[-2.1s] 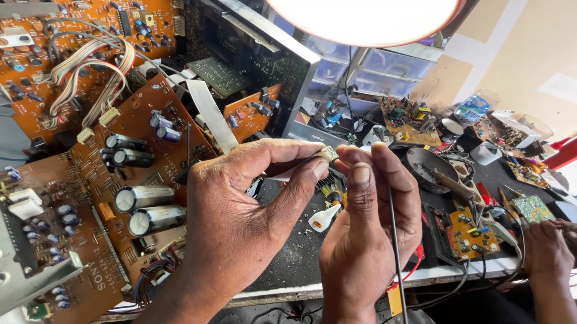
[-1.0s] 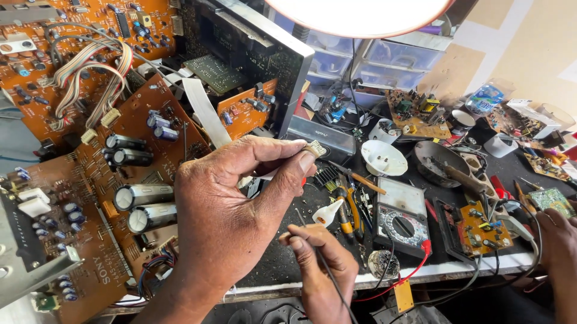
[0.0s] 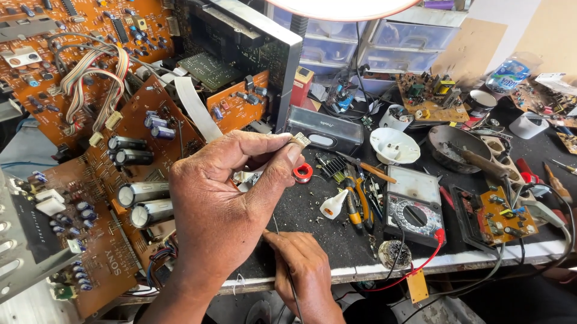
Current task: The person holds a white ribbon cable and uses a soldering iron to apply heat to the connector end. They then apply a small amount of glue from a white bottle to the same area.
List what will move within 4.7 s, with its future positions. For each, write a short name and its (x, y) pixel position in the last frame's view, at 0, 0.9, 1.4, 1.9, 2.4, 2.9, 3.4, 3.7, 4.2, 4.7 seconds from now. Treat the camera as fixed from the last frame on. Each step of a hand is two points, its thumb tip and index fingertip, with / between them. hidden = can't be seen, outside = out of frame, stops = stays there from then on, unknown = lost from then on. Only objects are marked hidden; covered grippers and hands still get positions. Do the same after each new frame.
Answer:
white flat ribbon cable: (209, 130) (175, 118) (177, 118) (180, 120) (175, 118) (179, 121) (179, 120) (180, 120) stops
long thin screwdriver: (290, 283) (242, 274) (126, 310) hidden (202, 233) (205, 231) (190, 229) (193, 229) (224, 224) (271, 220)
left hand: (295, 148)/(293, 144) (258, 133)/(265, 132) (264, 131)/(268, 130) (264, 128)/(274, 108) (261, 137)/(276, 124) (264, 139)/(275, 122) (264, 141)/(275, 126) (264, 140)/(274, 128) (267, 143)/(279, 130) (276, 143)/(272, 137)
right hand: (282, 245)/(264, 234) (283, 239)/(272, 221) (283, 251)/(273, 205) (307, 190)/(316, 176) (288, 153)/(304, 158) (290, 150)/(303, 156) (287, 153)/(297, 157) (285, 152)/(295, 156) (293, 156)/(306, 154) (299, 133)/(322, 112)

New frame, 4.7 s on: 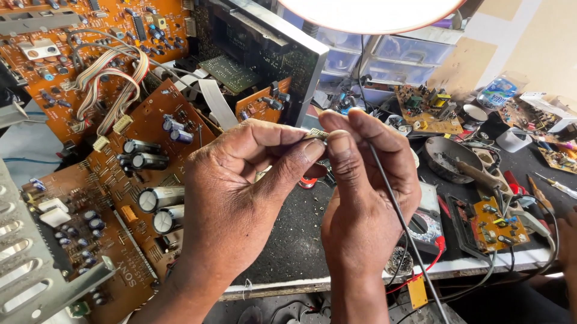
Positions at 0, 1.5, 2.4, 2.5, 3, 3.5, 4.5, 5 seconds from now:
white flat ribbon cable: (226, 121) (174, 141) (183, 138) (198, 138) (225, 121) (224, 119) (236, 111) (228, 118)
long thin screwdriver: (403, 225) (303, 288) (289, 300) (289, 295) (289, 294) (274, 272) stops
left hand: (317, 149)/(310, 143) (284, 172)/(289, 155) (301, 205)/(303, 137) (292, 188)/(308, 132) (314, 161)/(307, 145) (312, 156)/(309, 143) (319, 157)/(321, 148) (323, 148)/(324, 134)
right hand: (336, 139)/(357, 120) (277, 212)/(267, 214) (283, 250)/(275, 243) (280, 241)/(274, 239) (294, 248)/(277, 206) (289, 205)/(286, 179) (343, 188)/(346, 166) (337, 171)/(344, 149)

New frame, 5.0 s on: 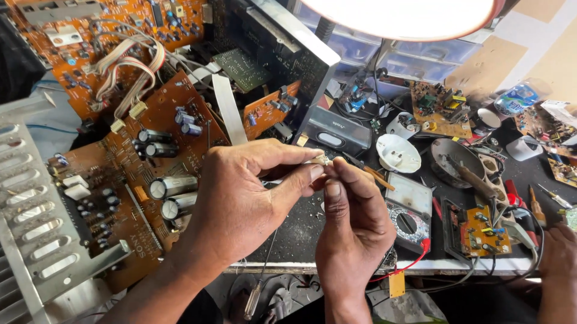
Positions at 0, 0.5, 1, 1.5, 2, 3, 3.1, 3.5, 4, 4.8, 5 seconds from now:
white flat ribbon cable: (236, 133) (229, 119) (229, 121) (230, 122) (231, 123) (230, 121) (229, 122) (240, 139) (230, 158) stops
white glue bottle: hidden hidden hidden hidden hidden (337, 203) (338, 204) (328, 210) (330, 246) (304, 288) (299, 297)
small white conical cap: hidden hidden hidden hidden hidden (347, 199) (347, 199) (333, 212) (344, 242) hidden hidden
left hand: (320, 170)/(323, 155) (310, 162)/(314, 157) (310, 161)/(315, 155) (310, 160)/(319, 154) (311, 160)/(317, 154) (317, 168)/(320, 172) (317, 170)/(321, 174) (323, 188)/(332, 171) (264, 285)/(257, 281) outside outside/(317, 322)
right hand: (332, 186)/(341, 165) (325, 182)/(332, 163) (322, 182)/(327, 164) (321, 182)/(329, 165) (323, 183)/(324, 167) (328, 207)/(352, 193) (329, 207)/(355, 192) (322, 215)/(329, 205) (329, 257)/(326, 236) (548, 238)/(541, 215) (569, 243)/(547, 217)

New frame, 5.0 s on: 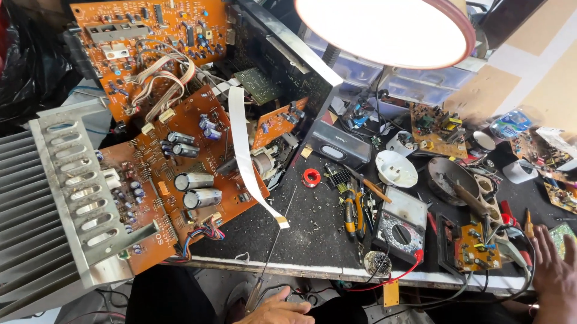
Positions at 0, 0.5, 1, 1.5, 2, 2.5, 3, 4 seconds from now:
white flat ribbon cable: (243, 162) (243, 162) (243, 162) (243, 162) (243, 162) (243, 162) (246, 122) (238, 124)
white glue bottle: (295, 295) (283, 313) (271, 321) outside (313, 312) (322, 302) (338, 286) (344, 198)
left hand: outside/(310, 318) (298, 317)/(315, 302) (321, 305)/(317, 317) (300, 220)/(330, 200) (284, 258)/(290, 245) (282, 209)/(286, 199) (320, 188)/(317, 189) (298, 176)/(283, 197)
right hand: (554, 261)/(531, 233) (541, 256)/(531, 230) (545, 259)/(531, 234) (528, 247)/(528, 227) (310, 313)/(306, 301) (319, 306)/(315, 287) (333, 292)/(331, 265) (351, 204)/(354, 193)

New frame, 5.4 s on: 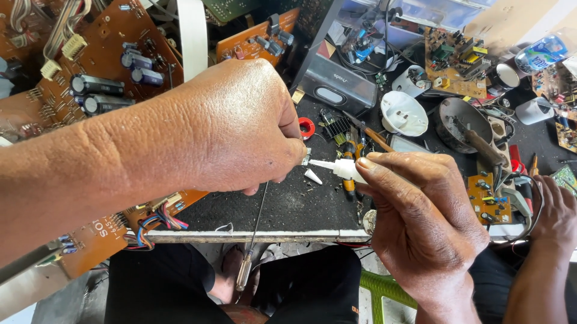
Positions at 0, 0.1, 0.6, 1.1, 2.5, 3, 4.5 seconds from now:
white glue bottle: (353, 170) (353, 170) (350, 171) (350, 171) (315, 198) (315, 197) (340, 191)
left hand: (281, 146)/(282, 190) (280, 145)/(281, 189) (275, 148)/(281, 191) (277, 147)/(284, 189) (298, 156)/(294, 185) (305, 151)/(288, 184) (306, 147)/(292, 178)
right hand: (372, 169)/(363, 168) (370, 170)/(364, 167) (367, 173)/(359, 168) (371, 174)/(358, 172) (313, 203)/(318, 191) (309, 206)/(332, 183) (306, 213)/(315, 207)

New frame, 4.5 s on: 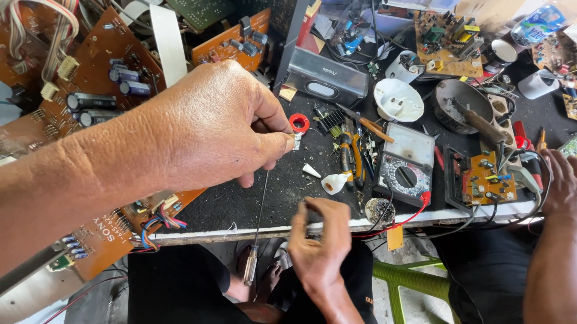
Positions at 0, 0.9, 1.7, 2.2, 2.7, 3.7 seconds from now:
white flat ribbon cable: (175, 68) (184, 46) (185, 50) (189, 52) (188, 52) hidden
long thin screwdriver: (260, 218) (318, 176) (310, 160) (316, 161) (329, 165) (329, 111)
left hand: (283, 142)/(271, 172) (310, 118)/(310, 137) (310, 134)/(313, 142) (310, 137)/(312, 149) (308, 137)/(307, 151) (329, 16)/(309, 37)
right hand: (301, 207)/(308, 200) (314, 192)/(326, 156) (313, 169)/(314, 137) (320, 169)/(321, 136) (333, 177)/(340, 144) (333, 126)/(331, 98)

